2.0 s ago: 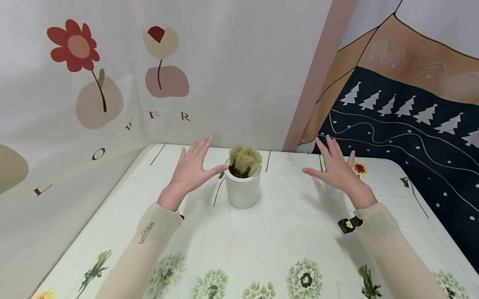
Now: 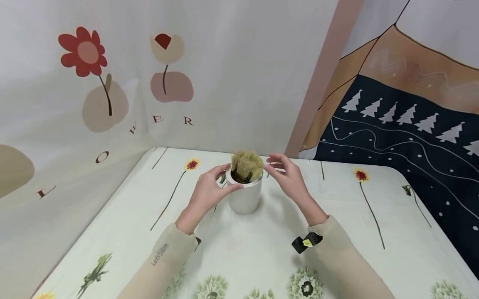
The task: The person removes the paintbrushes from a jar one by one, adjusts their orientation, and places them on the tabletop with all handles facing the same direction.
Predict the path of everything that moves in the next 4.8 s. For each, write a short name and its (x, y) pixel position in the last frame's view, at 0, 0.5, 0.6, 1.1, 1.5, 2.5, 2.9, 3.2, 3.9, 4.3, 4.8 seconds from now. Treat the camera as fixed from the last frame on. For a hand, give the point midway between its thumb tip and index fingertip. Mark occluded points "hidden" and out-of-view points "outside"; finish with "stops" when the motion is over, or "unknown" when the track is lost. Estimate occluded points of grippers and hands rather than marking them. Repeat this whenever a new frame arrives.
orange-handled paintbrush: hidden (256, 162) (256, 162) (260, 162) (259, 165) (279, 146) (290, 145) (293, 160) (293, 180) (290, 185) (288, 187)
right hand: (260, 160) (254, 165) (255, 163) (260, 155) (252, 161) (290, 128) (301, 124) (299, 135) (297, 158) (291, 167) (288, 168)

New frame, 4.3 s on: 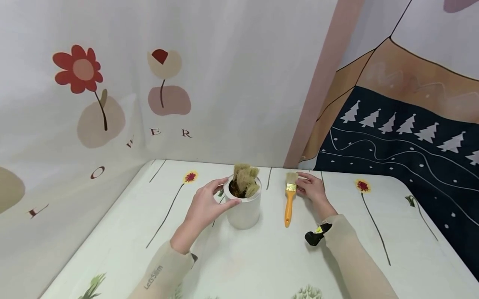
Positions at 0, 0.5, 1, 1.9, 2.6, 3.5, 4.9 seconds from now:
narrow orange-handled paintbrush: hidden hidden hidden (252, 188) (251, 190) (256, 181) (306, 178)
right hand: (291, 177) (288, 179) (289, 174) (264, 173) (246, 190) (265, 160) (311, 150)

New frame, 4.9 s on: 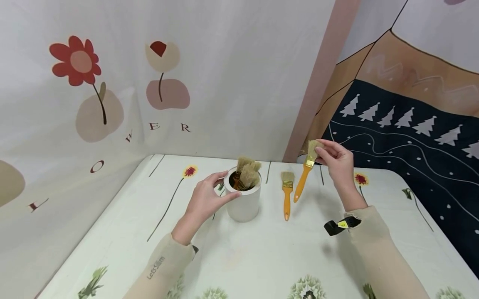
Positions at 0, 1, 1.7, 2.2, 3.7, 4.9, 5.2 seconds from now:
narrow orange-handled paintbrush: (306, 171) (305, 194) (303, 196) (312, 204) stops
narrow orange-handled paintbrush: hidden hidden hidden hidden (259, 168) (321, 159) (322, 165)
right hand: (310, 144) (302, 171) (299, 171) (293, 161) (257, 152) (324, 139) (326, 146)

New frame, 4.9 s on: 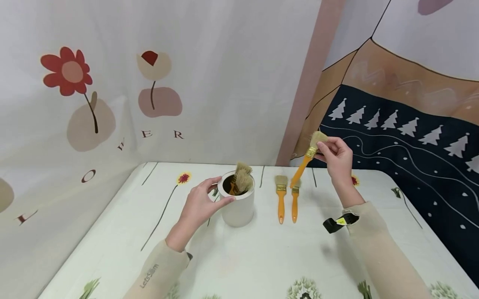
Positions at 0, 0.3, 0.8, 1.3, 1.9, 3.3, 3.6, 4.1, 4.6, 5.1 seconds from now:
narrow orange-handled paintbrush: (308, 159) (310, 166) (313, 177) (311, 190) (308, 200) stops
right hand: (314, 142) (316, 148) (316, 158) (313, 171) (306, 183) (271, 163) (248, 167) (240, 174) (242, 164) (243, 147)

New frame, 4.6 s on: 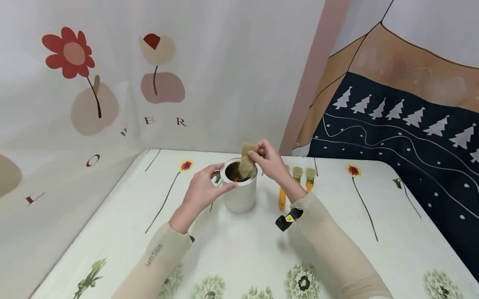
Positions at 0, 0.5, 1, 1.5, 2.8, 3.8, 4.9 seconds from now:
wide orange-handled paintbrush: (247, 159) (250, 156) (259, 145) (271, 134) (319, 167) (318, 182) (315, 185)
right hand: (245, 153) (246, 135) (260, 120) (279, 108) (326, 149) (324, 167) (327, 165)

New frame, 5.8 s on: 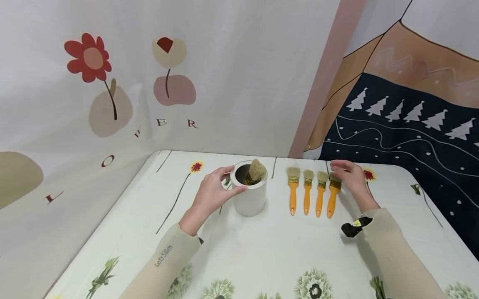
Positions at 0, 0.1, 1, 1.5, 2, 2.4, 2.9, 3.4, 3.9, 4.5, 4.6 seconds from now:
orange-handled paintbrush: (254, 175) (254, 175) (254, 175) (254, 175) (254, 175) (254, 175) (252, 175) (251, 174) (255, 168) (265, 156) (268, 157)
right hand: (325, 164) (324, 165) (310, 167) (298, 167) (276, 164) (257, 169) (243, 170) (247, 163) (261, 149) (279, 140) (282, 138)

